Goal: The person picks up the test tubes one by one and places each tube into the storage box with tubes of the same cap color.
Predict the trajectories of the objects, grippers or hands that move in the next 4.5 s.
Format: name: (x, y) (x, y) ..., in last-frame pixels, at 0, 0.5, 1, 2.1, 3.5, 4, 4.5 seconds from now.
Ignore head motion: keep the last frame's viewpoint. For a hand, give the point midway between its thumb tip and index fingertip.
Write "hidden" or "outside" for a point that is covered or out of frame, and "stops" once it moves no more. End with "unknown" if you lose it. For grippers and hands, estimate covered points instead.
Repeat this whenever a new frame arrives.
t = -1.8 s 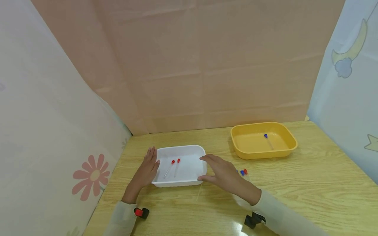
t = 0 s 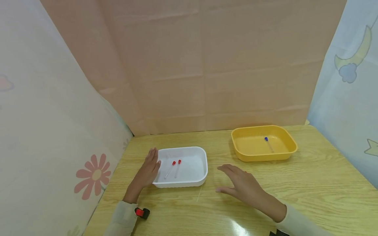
right hand: (220, 182) (227, 183) (232, 186) (245, 183) (254, 185) stops

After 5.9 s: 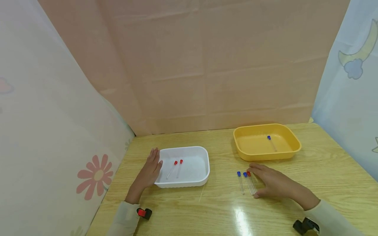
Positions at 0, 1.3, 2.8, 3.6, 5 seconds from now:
red-capped test tube: (252, 183) (254, 181) (253, 178) (246, 178) (232, 177)
right hand: (255, 184) (257, 181) (256, 179) (248, 180) (236, 179)

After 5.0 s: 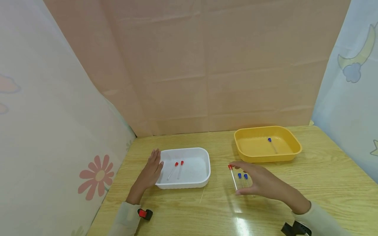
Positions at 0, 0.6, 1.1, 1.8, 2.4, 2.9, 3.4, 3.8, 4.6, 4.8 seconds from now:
red-capped test tube: (233, 178) (230, 178) (228, 177) (226, 175) (222, 176) (218, 176) (214, 174) (211, 172) (205, 171) (203, 170)
right hand: (237, 180) (234, 179) (231, 179) (229, 176) (224, 178) (221, 178) (216, 176) (213, 174) (207, 173) (206, 172)

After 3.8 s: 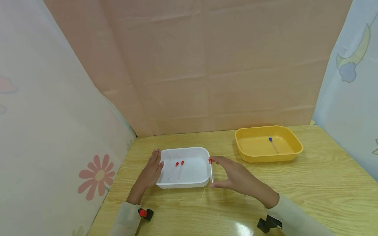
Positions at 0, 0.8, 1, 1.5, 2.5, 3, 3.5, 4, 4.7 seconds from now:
red-capped test tube: (211, 172) (206, 171) (204, 170) (200, 170) (194, 168) (189, 167) (187, 167) stops
right hand: (214, 173) (208, 172) (206, 172) (202, 172) (196, 169) (191, 169) (188, 170) stops

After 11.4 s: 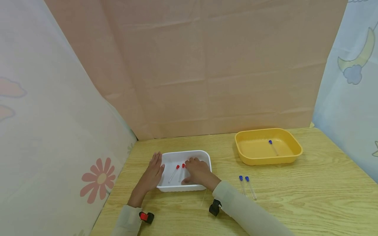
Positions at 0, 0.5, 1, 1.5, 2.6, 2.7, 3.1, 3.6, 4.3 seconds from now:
right hand: (186, 178) (184, 173) (184, 166) (183, 162) (188, 164) (188, 163) (194, 161) (201, 163) (217, 165)

